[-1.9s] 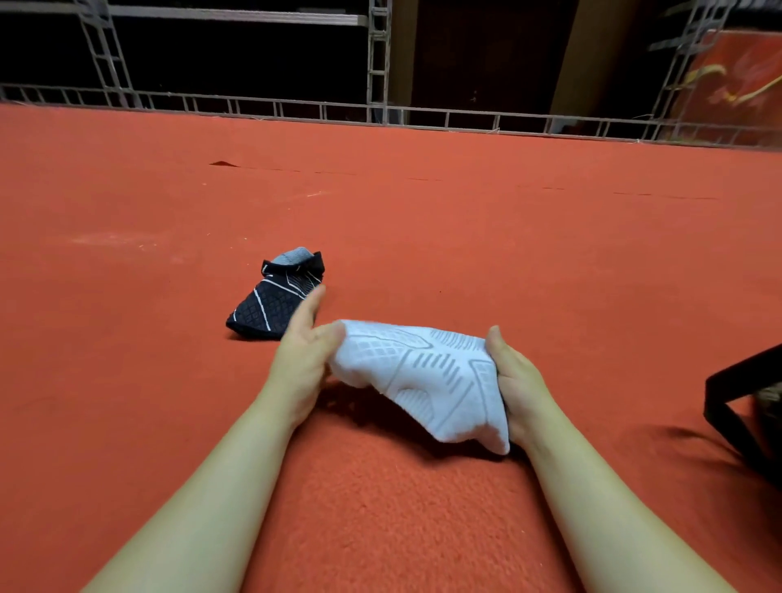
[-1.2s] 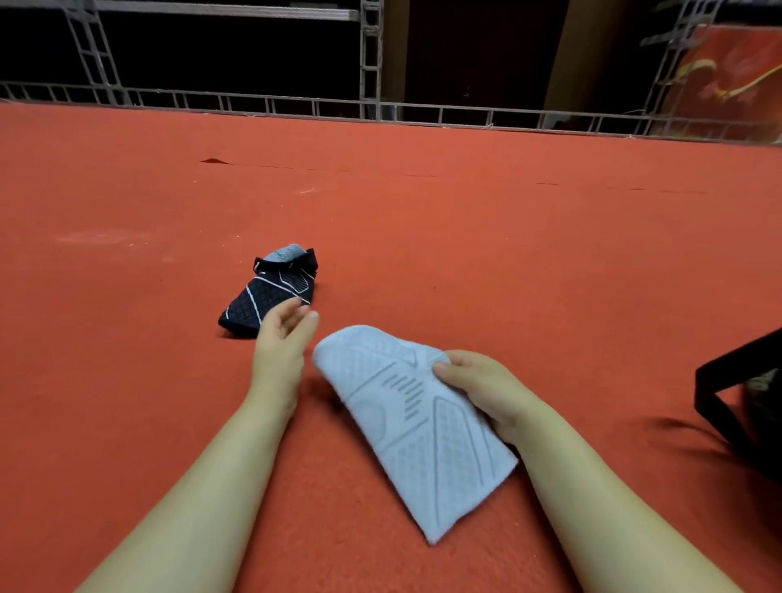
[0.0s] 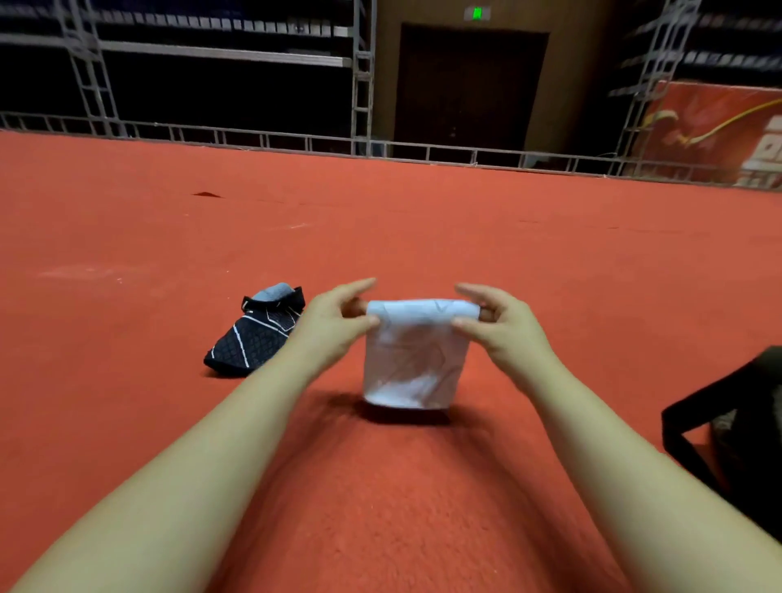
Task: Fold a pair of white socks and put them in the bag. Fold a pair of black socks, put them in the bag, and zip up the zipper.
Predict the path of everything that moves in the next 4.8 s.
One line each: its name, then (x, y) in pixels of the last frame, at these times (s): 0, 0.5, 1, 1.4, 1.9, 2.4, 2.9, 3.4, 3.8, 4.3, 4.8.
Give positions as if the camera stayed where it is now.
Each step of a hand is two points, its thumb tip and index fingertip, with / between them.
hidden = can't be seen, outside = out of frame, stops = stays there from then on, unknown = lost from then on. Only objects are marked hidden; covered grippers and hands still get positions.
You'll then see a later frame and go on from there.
white patterned socks: (417, 348) (395, 428) (397, 438) (405, 463) (406, 485) (676, 449) outside outside outside outside outside
left hand: (375, 322)/(374, 279) (363, 470)/(362, 459) (370, 461)/(353, 445) (371, 440)/(354, 442) (384, 461)/(369, 442) (582, 398)/(583, 370) outside outside outside outside (470, 421)/(471, 431)
right hand: (452, 329)/(452, 287) (420, 476)/(413, 422) (433, 448)/(431, 438) (443, 433)/(454, 453) (439, 447)/(457, 471) (685, 399)/(708, 342) outside outside outside outside (525, 387)/(536, 420)

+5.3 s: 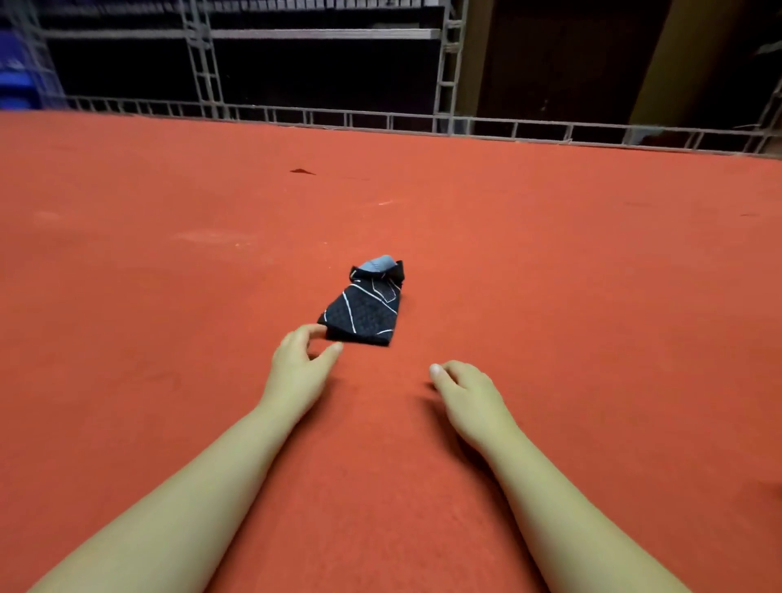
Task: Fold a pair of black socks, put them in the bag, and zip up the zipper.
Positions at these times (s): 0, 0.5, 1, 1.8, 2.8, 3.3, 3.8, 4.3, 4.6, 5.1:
black socks with white lines: (367, 306) (372, 315) (506, 399) (502, 480) (472, 467) (431, 443) (446, 470) (467, 425) (497, 429) (520, 362)
left hand: (337, 346)/(331, 333) (373, 319)/(370, 317) (571, 458)/(579, 442) (479, 381)/(482, 402) (423, 367)/(439, 356) (367, 345)/(366, 340) (435, 424)/(418, 374) (378, 341)/(374, 337) (469, 376)/(472, 380) (500, 364)/(492, 293)
right hand: (431, 366)/(433, 391) (452, 357)/(445, 363) (551, 400)/(529, 415) (569, 500)/(527, 478) (567, 505)/(547, 511) (533, 444)/(532, 485) (521, 447)/(537, 479) (500, 381)/(515, 362) (548, 390)/(557, 354) (594, 360)/(585, 321)

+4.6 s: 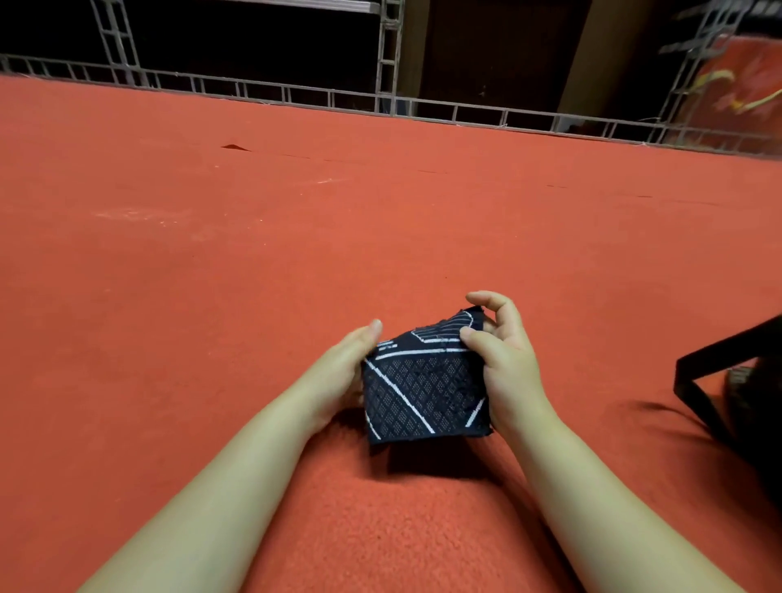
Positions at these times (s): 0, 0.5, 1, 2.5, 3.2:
black socks with white lines: (426, 381) (459, 321) (434, 392) (503, 430) outside
left hand: (390, 326)/(397, 334) (420, 318)/(414, 256) (388, 412)/(393, 387) (458, 386)/(452, 375) outside
right hand: (455, 334)/(461, 301) (496, 308)/(489, 275) (468, 428)/(454, 407) (528, 410)/(530, 433) outside

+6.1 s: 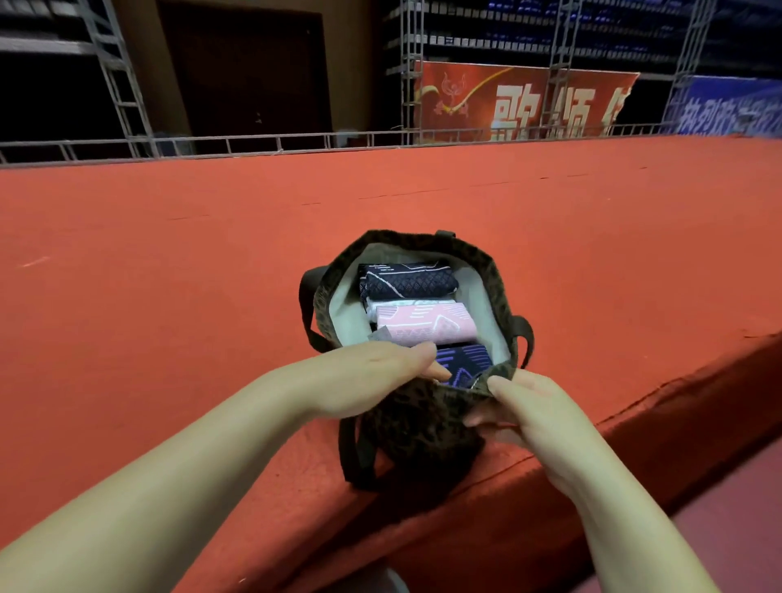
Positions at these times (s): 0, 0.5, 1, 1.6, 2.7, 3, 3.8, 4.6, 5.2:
left hand: (456, 340)/(462, 384) (445, 328)/(458, 382) (436, 312)/(442, 351) (480, 377)/(481, 377) (491, 418)/(487, 408) (490, 432)/(471, 418) (468, 346)/(454, 352) (427, 294)/(419, 300) (410, 268)/(402, 278)
right hand: (484, 385)/(461, 390) (479, 378)/(463, 390) (523, 344)/(463, 405) (522, 371)/(459, 399) (532, 414)/(459, 398) (492, 421)/(471, 422) (482, 354)/(472, 424) (454, 318)/(494, 393) (424, 289)/(469, 311)

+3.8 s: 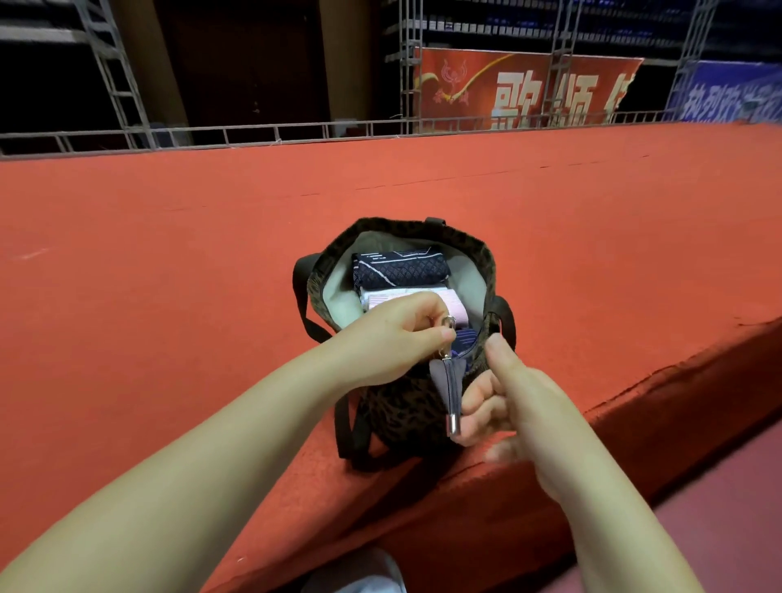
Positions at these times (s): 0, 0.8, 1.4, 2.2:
leopard-print zippered bag: (409, 342) (408, 328) (413, 334) (421, 331)
left hand: (457, 332)/(444, 338) (419, 282)/(411, 289) (403, 257)/(395, 267) (371, 194)/(367, 199)
right hand: (468, 339)/(459, 407) (440, 304)/(481, 378) (415, 277)/(460, 299) (397, 277)/(410, 285)

